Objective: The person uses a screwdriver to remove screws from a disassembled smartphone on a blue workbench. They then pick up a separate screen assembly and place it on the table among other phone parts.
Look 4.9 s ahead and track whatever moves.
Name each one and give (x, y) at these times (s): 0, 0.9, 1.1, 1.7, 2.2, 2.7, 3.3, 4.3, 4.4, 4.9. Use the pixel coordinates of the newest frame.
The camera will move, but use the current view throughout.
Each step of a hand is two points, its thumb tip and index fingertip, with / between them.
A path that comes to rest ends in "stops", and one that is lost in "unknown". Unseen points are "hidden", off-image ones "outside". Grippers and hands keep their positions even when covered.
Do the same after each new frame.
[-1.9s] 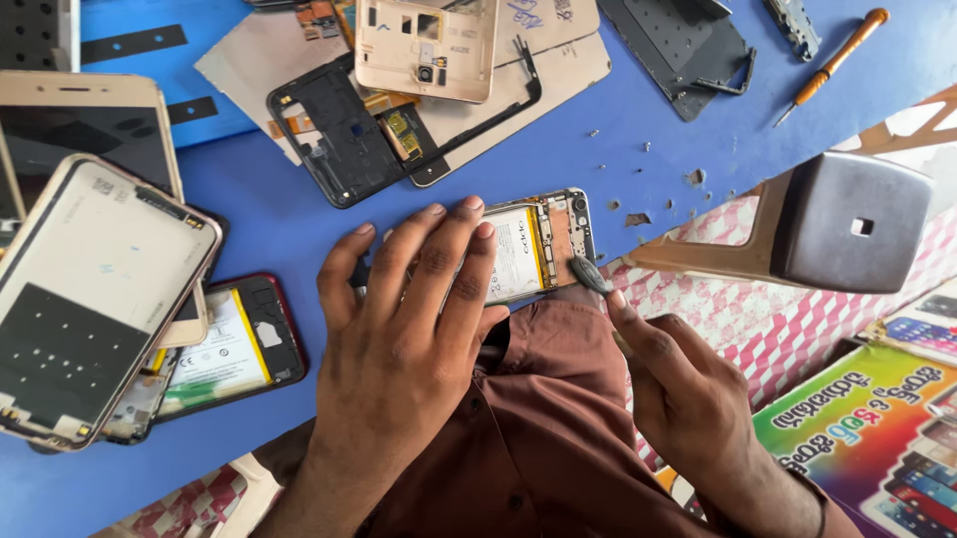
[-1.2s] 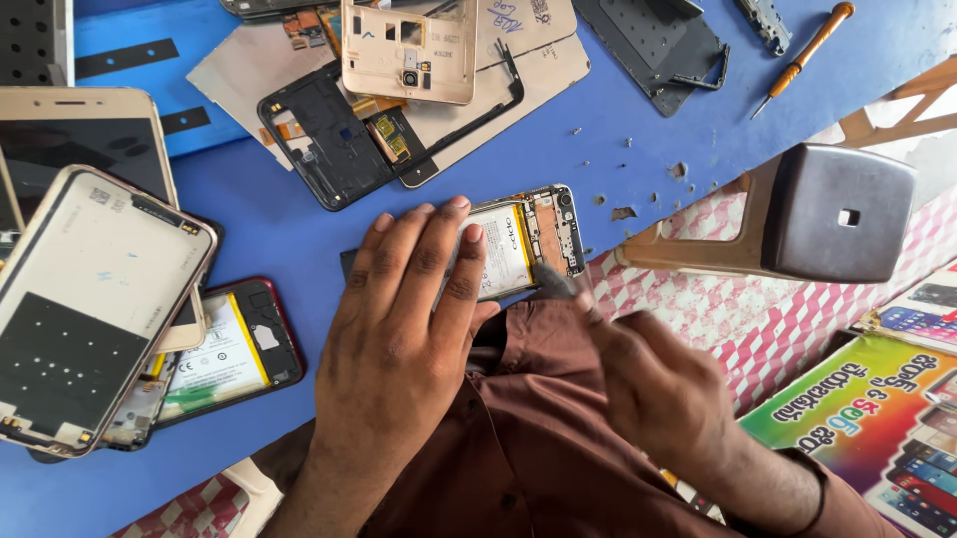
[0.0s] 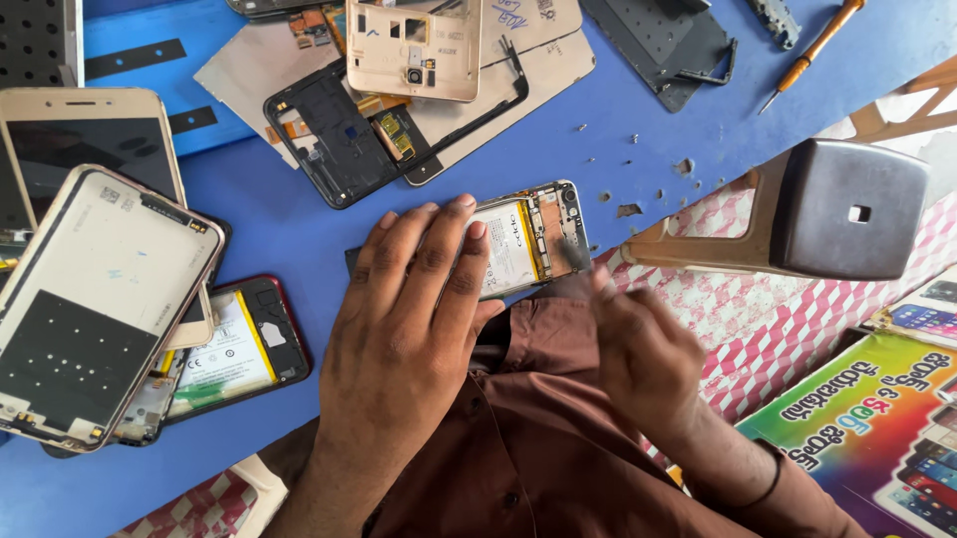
opened Oppo smartphone with exposed battery: (490, 245) (501, 270) (502, 272) (500, 276) (500, 275) (504, 269) (505, 269) (503, 274) stops
dark gray cleaning brush: (589, 272) (581, 289) (581, 276) (591, 273) (607, 296) (656, 248) (619, 289) (630, 266) (601, 318) (625, 283)
left hand: (501, 311)/(477, 223) (493, 317)/(501, 242) (491, 315)/(499, 244) stops
right hand: (603, 311)/(593, 299) (613, 324)/(587, 290) (625, 329)/(597, 279) (636, 330)/(606, 292) (644, 304)/(607, 290) (679, 273)/(671, 257) (669, 310)/(641, 295) (668, 303)/(644, 278) (638, 334)/(615, 326) (656, 303)/(643, 289)

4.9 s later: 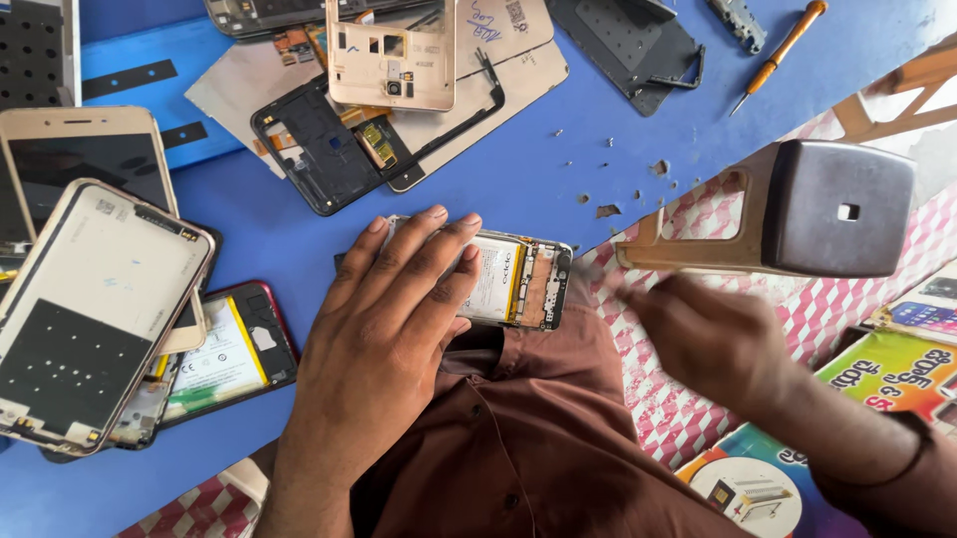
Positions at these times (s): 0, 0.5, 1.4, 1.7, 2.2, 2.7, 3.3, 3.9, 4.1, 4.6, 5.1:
dark gray cleaning brush: (606, 282) (607, 273) (604, 282) (604, 277) (592, 284) (580, 294) (573, 320) (592, 277) (552, 292) (559, 313) (621, 281)
right hand: (636, 302)/(622, 288) (648, 306)/(622, 277) (637, 311)/(623, 297) (642, 310)/(618, 281) (632, 315)/(605, 290) (626, 325)/(599, 300) (616, 343)/(595, 327) (624, 308)/(605, 281) (596, 332)/(569, 298) (598, 348)/(574, 315) (635, 306)/(622, 283)

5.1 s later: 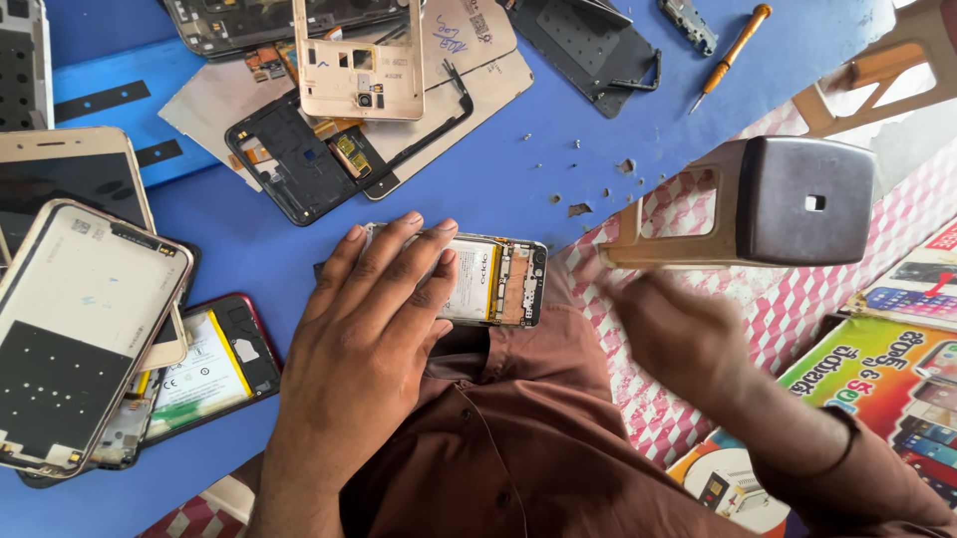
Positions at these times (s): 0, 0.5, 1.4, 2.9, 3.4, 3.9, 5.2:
opened Oppo smartphone with exposed battery: (456, 278) (455, 276) (452, 279) (457, 279) (453, 278) (440, 264) (433, 255)
dark gray cleaning brush: (594, 273) (570, 274) (566, 272) (541, 289) (522, 425) (772, 61) outside
left hand: (448, 322)/(452, 256) (445, 320)/(453, 253) (443, 321)/(448, 261) (449, 325)/(458, 261) (442, 324)/(451, 263) (437, 317)/(430, 249) (446, 306)/(420, 238)
right hand: (608, 296)/(594, 275) (608, 309)/(584, 275) (614, 307)/(583, 280) (577, 305)/(553, 284) (568, 429)/(550, 422) (773, 113)/(801, 71) (724, 54)/outside

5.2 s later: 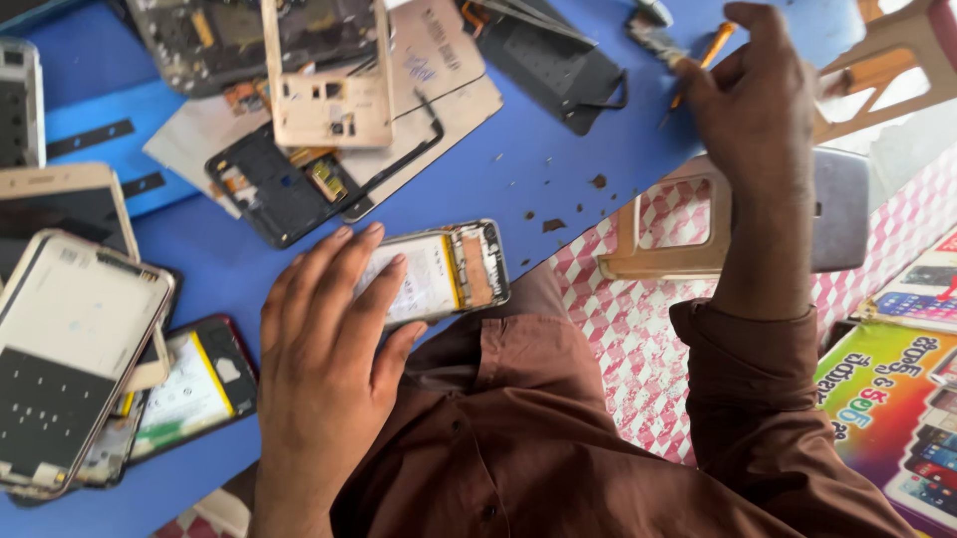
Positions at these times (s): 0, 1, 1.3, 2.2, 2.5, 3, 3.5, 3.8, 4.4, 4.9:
orange precision screwdriver: (703, 63) (748, 50) (782, 91) (503, 204) (501, 201) (490, 206) (479, 216) (461, 232) (473, 238) (469, 214)
small black phone speaker module: (658, 42) (657, 74) stops
right hand: (688, 74)/(730, 20) (775, 34)/(770, 32) (781, 113)/(794, 33) (496, 224)/(544, 150) (496, 222)/(539, 150) (482, 221)/(515, 153) (472, 221)/(486, 167) (473, 224)/(464, 188) (487, 228)/(475, 202) (458, 228)/(470, 157)

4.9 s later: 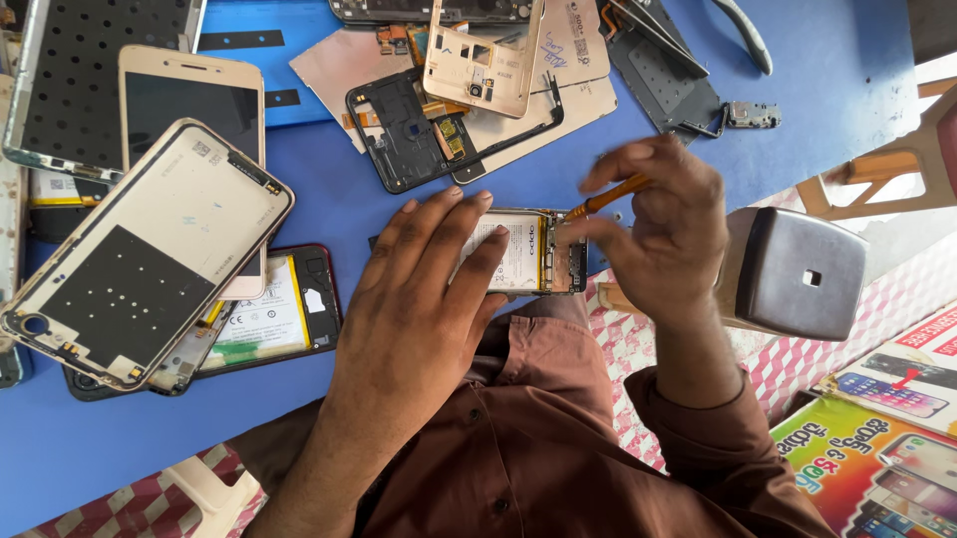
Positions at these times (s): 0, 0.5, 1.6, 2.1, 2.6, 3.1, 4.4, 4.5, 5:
opened Oppo smartphone with exposed battery: (501, 253) (505, 257) (507, 258) (516, 258) (522, 260) (529, 258) (541, 255) (550, 254) (626, 244)
orange precision screwdriver: (610, 196) (613, 199) (610, 194) (632, 200) (657, 168) (650, 178) (678, 188) (686, 180) (714, 157)
left hand: (505, 297)/(495, 236) (504, 302)/(496, 235) (507, 301)/(499, 237) (506, 304)/(503, 238) (513, 302)/(507, 242) (519, 312)/(511, 247) (543, 274)/(546, 252) (557, 263)/(567, 245) (565, 234)/(555, 243)
right hand: (575, 211)/(636, 139) (587, 235)/(628, 163) (588, 218)/(636, 148) (588, 232)/(665, 148) (620, 190)/(714, 110) (610, 197)/(698, 126) (637, 205)/(749, 131) (648, 196)/(771, 123) (685, 168)/(791, 84)

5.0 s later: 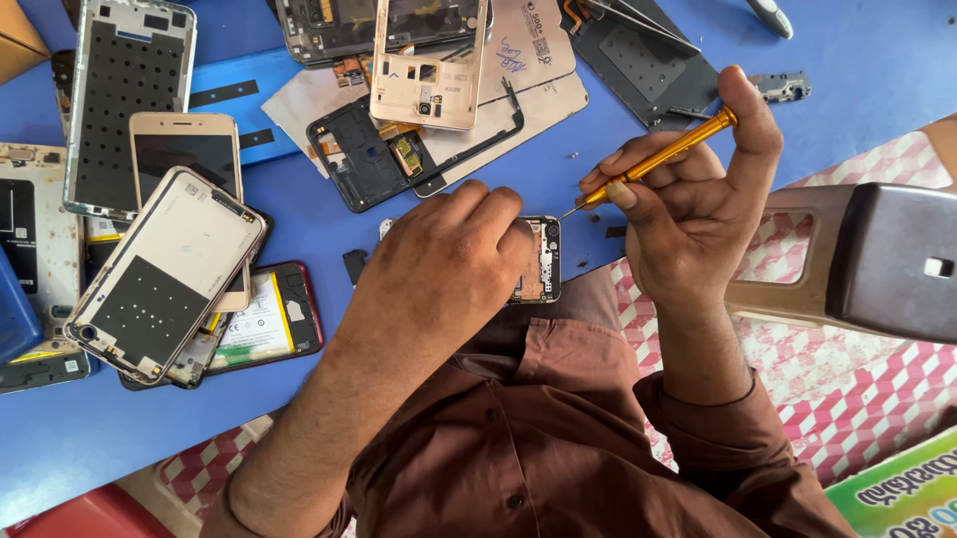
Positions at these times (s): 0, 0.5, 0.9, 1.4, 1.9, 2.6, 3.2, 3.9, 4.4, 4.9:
opened Oppo smartphone with exposed battery: (523, 262) (542, 261) (544, 267) (518, 272) (518, 272) (518, 272) (518, 272) (518, 272) (518, 272) (423, 271)
orange precision screwdriver: (655, 161) (658, 159) (667, 152) (681, 150) (683, 152) (683, 151) (682, 148) (777, 144) (781, 151) (718, 273)
left hand: (503, 249)/(488, 258) (512, 248)/(497, 252) (506, 233)/(497, 241) (513, 227)/(501, 221) (515, 255)/(502, 261) (518, 242)/(501, 257) (513, 232)/(505, 231) (560, 175)/(568, 170) (505, 231)/(508, 201) (430, 317)/(388, 250)
right hand: (620, 176)/(735, 75) (624, 177)/(735, 77) (638, 170)/(746, 67) (660, 169)/(756, 64) (663, 174)/(757, 68) (663, 169)/(756, 70) (662, 165)/(760, 66) (751, 148)/(869, 81) (770, 152)/(877, 92) (686, 280)/(821, 239)

